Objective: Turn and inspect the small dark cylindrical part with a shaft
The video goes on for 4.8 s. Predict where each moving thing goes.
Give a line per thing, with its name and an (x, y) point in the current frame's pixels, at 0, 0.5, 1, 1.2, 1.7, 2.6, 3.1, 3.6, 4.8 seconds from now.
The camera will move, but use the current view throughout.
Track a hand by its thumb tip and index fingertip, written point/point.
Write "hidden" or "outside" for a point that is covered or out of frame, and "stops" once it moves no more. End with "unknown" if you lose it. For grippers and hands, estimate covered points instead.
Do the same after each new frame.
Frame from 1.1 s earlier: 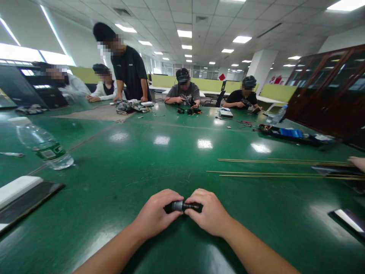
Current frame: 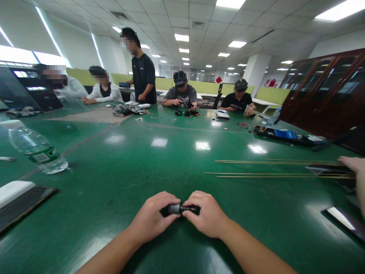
left hand: (177, 214)/(181, 204) (177, 213)/(181, 204) (178, 212)/(181, 203) (178, 212)/(181, 203) (177, 211)/(181, 202) (176, 211)/(180, 202) (175, 210)/(179, 200) (175, 209)/(179, 200) (173, 207)/(177, 198)
right hand: (185, 213)/(183, 210) (186, 214)/(184, 209) (186, 213)/(185, 208) (186, 213)/(185, 208) (186, 212)/(186, 209) (187, 212)/(187, 208) (188, 211)/(187, 208) stops

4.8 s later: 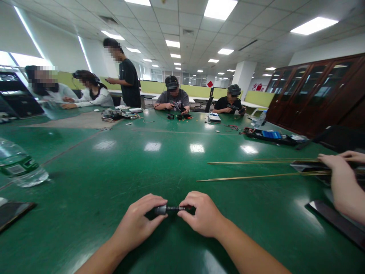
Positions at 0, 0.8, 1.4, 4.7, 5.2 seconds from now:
right hand: (180, 214)/(180, 210) (183, 212)/(182, 209) (184, 211)/(184, 207) (176, 249)/(168, 235) (176, 254)/(167, 238)

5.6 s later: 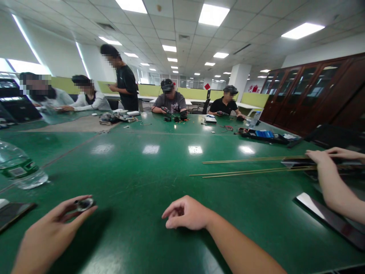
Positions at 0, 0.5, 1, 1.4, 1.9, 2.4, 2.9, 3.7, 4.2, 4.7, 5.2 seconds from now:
right hand: (168, 227)/(164, 218) (180, 207)/(175, 193) (174, 212)/(172, 202) (174, 209)/(172, 204) (174, 209)/(172, 204) stops

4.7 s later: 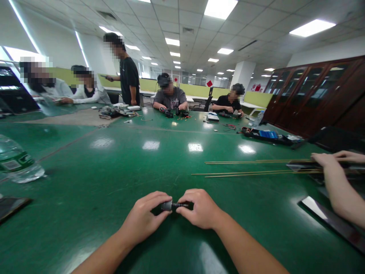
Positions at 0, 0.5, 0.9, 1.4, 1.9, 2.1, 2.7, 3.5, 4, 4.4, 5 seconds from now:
small dark cylindrical part with a shaft: (171, 206) (170, 205) (169, 205) (169, 204) (168, 204) (168, 204) (169, 203) (167, 202) stops
left hand: (168, 210)/(172, 200) (168, 209)/(172, 200) (167, 209)/(171, 199) (166, 208)/(170, 199) (165, 207)/(170, 198) (165, 207)/(170, 198) (166, 207)/(170, 197) (165, 206)/(168, 196) stops
right hand: (178, 210)/(178, 207) (179, 210)/(179, 206) (179, 209)/(178, 206) (180, 208)/(179, 206) (180, 208)/(180, 205) (180, 207)/(180, 206) (181, 207)/(181, 204) (182, 206)/(181, 204) stops

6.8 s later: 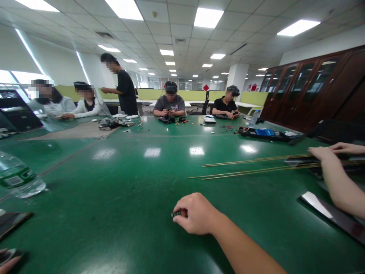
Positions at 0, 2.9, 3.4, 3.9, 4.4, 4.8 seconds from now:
small dark cylindrical part with a shaft: hidden (103, 184) (164, 196) (166, 203) (167, 204) (167, 205)
right hand: (176, 220)/(174, 216) (168, 221)/(167, 214) (174, 206)/(177, 183) (172, 211)/(171, 201) (172, 209)/(170, 205) (172, 210)/(169, 206)

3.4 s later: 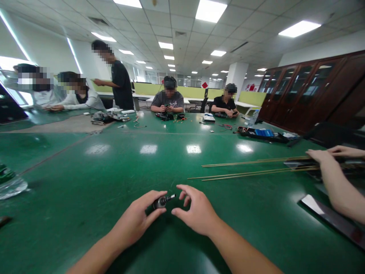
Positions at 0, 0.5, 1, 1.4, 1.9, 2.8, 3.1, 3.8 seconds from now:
small dark cylindrical part with a shaft: (163, 202) (165, 209) stops
left hand: (163, 209)/(167, 193) (162, 215)/(166, 203) (166, 219)/(169, 206) (165, 220)/(169, 206) (165, 220)/(169, 206) (164, 219)/(167, 206) stops
right hand: (175, 213)/(177, 187) (172, 219)/(170, 207) (172, 217)/(169, 212) stops

